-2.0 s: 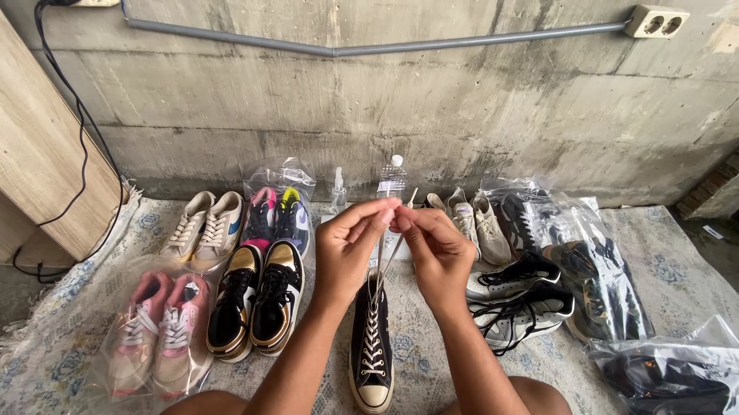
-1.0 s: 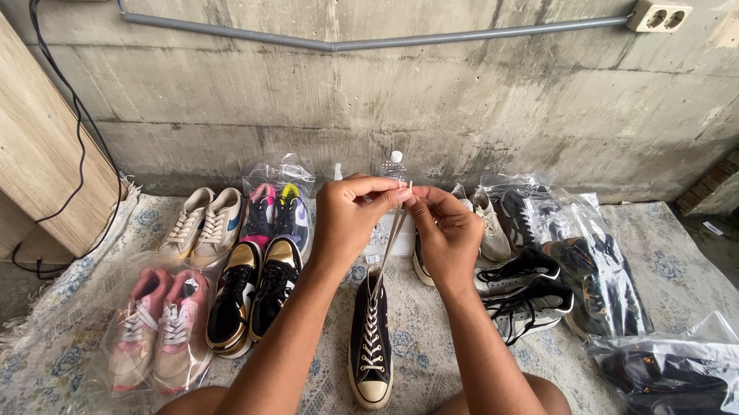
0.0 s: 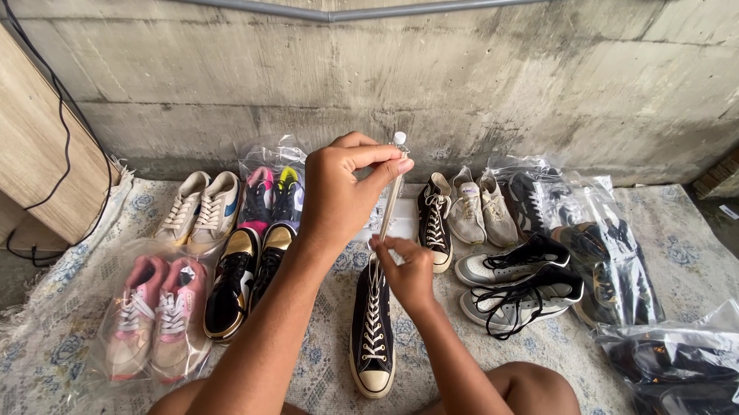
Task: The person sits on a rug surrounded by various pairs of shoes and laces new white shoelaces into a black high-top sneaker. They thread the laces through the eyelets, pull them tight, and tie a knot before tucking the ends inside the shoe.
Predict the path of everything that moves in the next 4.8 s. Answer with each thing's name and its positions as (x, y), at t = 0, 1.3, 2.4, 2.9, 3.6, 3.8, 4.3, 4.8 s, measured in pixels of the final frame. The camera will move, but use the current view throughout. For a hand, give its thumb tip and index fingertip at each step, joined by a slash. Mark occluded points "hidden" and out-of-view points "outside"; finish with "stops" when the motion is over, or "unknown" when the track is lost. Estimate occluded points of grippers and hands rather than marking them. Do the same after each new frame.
white shoelace: (378, 263) (369, 332) (372, 313) (376, 320) (371, 322) (371, 326) (372, 329) (370, 335)
left hand: (406, 164)/(403, 153) (358, 337)/(358, 339) (371, 323)/(373, 330) (366, 325)/(372, 334) (353, 315)/(365, 319) (358, 326)/(362, 333) (358, 353)/(351, 356) (338, 361)/(329, 364)
right hand: (381, 241)/(374, 244) (378, 326)/(379, 319) (371, 312)/(370, 315) (391, 314)/(382, 317) (403, 311)/(394, 317) (408, 308)/(402, 321) (395, 326)/(391, 325) (404, 355)/(404, 357)

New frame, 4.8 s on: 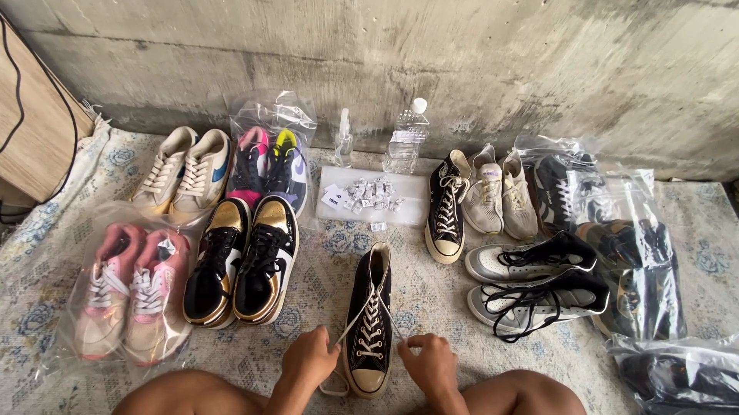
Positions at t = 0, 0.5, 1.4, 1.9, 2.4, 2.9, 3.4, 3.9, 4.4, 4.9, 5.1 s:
left hand: (334, 347)/(324, 350) (360, 335)/(355, 329) (371, 358)/(370, 365) (362, 379)/(362, 379) (372, 330)/(361, 321) (373, 312)/(379, 310) (376, 323)/(380, 321) (374, 333)/(383, 328) (374, 337)/(383, 337) (375, 317)/(382, 312) (380, 325)/(387, 328)
right hand: (405, 347)/(405, 348) (389, 333)/(399, 327) (384, 359)/(378, 350) (371, 360)/(371, 380) (370, 370)/(369, 374) (364, 375)/(370, 379) (382, 331)/(389, 318) (374, 310)/(381, 292) (382, 319)/(377, 316) (374, 351)/(372, 350) (373, 353)/(370, 350)

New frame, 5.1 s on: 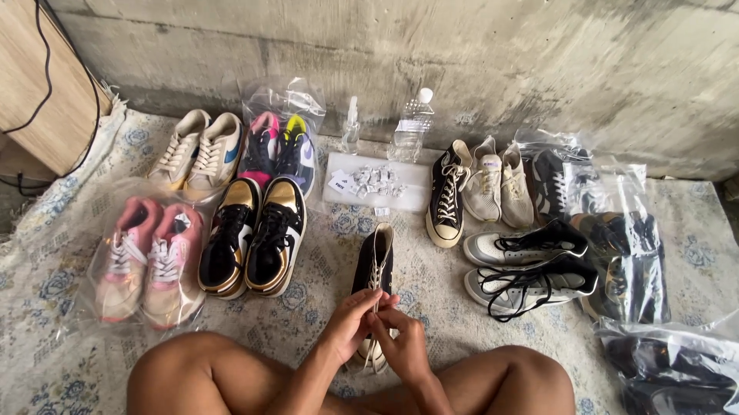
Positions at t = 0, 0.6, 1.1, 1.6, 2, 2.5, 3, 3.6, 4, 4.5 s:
left hand: (381, 295)/(387, 299) (339, 269)/(347, 269) (333, 263)/(339, 263) (360, 298)/(359, 286) (383, 336)/(391, 330) (380, 320)/(384, 310) (386, 316)/(391, 313) (373, 341)/(377, 338) (358, 333)/(360, 320) (361, 328)/(361, 305)
right hand: (373, 321)/(370, 319) (378, 340)/(372, 347) (436, 312)/(425, 319) (422, 315)/(412, 318) (404, 293)/(391, 294) (406, 295)/(393, 295) (401, 299)/(386, 296) (368, 323)/(360, 320) (369, 332)/(365, 333) (374, 323)/(369, 318)

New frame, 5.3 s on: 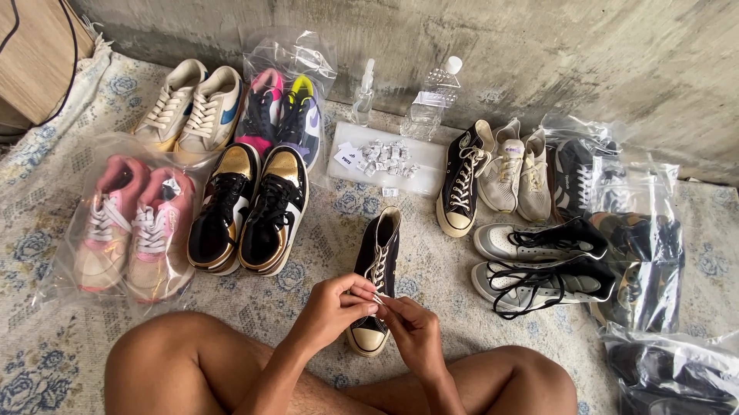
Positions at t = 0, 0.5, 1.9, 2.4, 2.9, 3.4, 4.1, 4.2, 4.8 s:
white shoelace: (378, 282) (378, 282) (378, 283) (378, 281) (380, 277) (385, 279) (393, 309) (392, 305) (394, 286)
left hand: (375, 311)/(374, 294) (374, 306)/(376, 297) (373, 303)/(376, 298) (376, 304)/(377, 302) (384, 320)/(396, 295) (411, 324)/(409, 321) (404, 347)/(399, 349) (414, 350)/(403, 353) (399, 271)/(376, 257)
right hand: (377, 312)/(375, 299) (376, 316)/(371, 307) (374, 316)/(382, 295) (375, 313)/(373, 308) (401, 299)/(394, 291) (411, 293)/(402, 291) (483, 282)/(475, 276) (493, 281)/(486, 275) (426, 286)/(420, 281)

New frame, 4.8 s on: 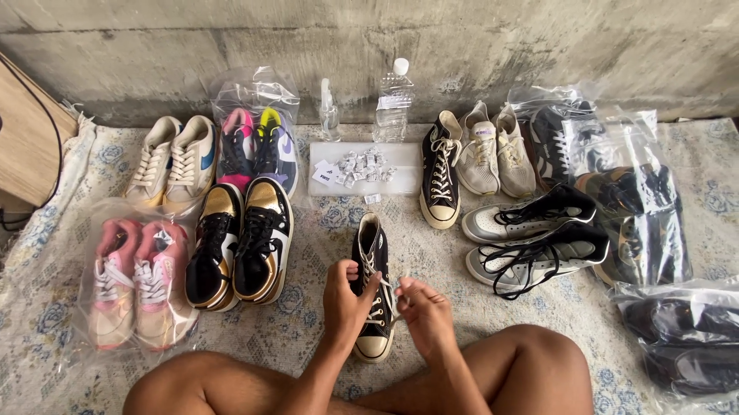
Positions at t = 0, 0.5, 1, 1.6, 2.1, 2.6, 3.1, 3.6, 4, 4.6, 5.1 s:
white shoelace: (379, 290) (369, 305) (372, 295) (370, 297) (372, 294) (373, 293) (372, 292) (373, 297) (370, 295) (374, 299) (374, 306)
left hand: (380, 275)/(356, 266) (372, 278)/(364, 272) (365, 279)/(366, 273) (360, 276)/(368, 278) (358, 283)/(364, 273) (368, 285)/(367, 280) (378, 326)/(378, 326) (384, 356)/(381, 364) (372, 361)/(372, 363) (374, 367)/(371, 378) (321, 321)/(321, 335)
right hand: (410, 285)/(403, 281) (360, 357)/(358, 363) (391, 314)/(385, 312) (382, 322)/(377, 320) (380, 322)/(376, 321) (375, 321)/(371, 322) (393, 293)/(404, 286) (385, 304)/(375, 304) (371, 308)/(379, 293) (385, 303)/(384, 315) (389, 303)/(389, 318)

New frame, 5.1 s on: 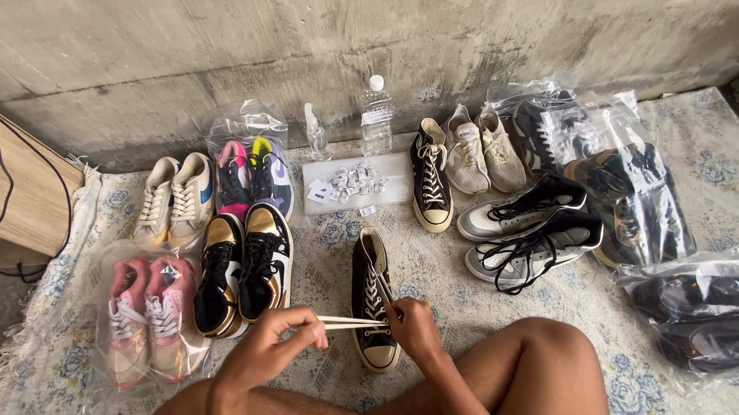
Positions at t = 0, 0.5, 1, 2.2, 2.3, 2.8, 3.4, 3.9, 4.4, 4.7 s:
white shoelace: (373, 314) (368, 309) (359, 300) (367, 300) stops
left hand: (319, 333)/(321, 346) (265, 320)/(267, 345) (348, 332)/(341, 347) (362, 312)/(362, 307) (361, 311)/(362, 305) (361, 309)/(360, 303) (359, 314)/(364, 299) (360, 310)/(363, 304) (360, 312)/(366, 296) (363, 315)/(369, 305)
right hand: (391, 309)/(392, 323) (387, 309)/(388, 317) (363, 314)/(368, 288) (381, 308)/(372, 309) (381, 309)/(372, 310) (377, 311)/(370, 308) (379, 312)/(373, 308) (368, 317)/(366, 311) (369, 318)/(366, 315) (375, 317)/(368, 315)

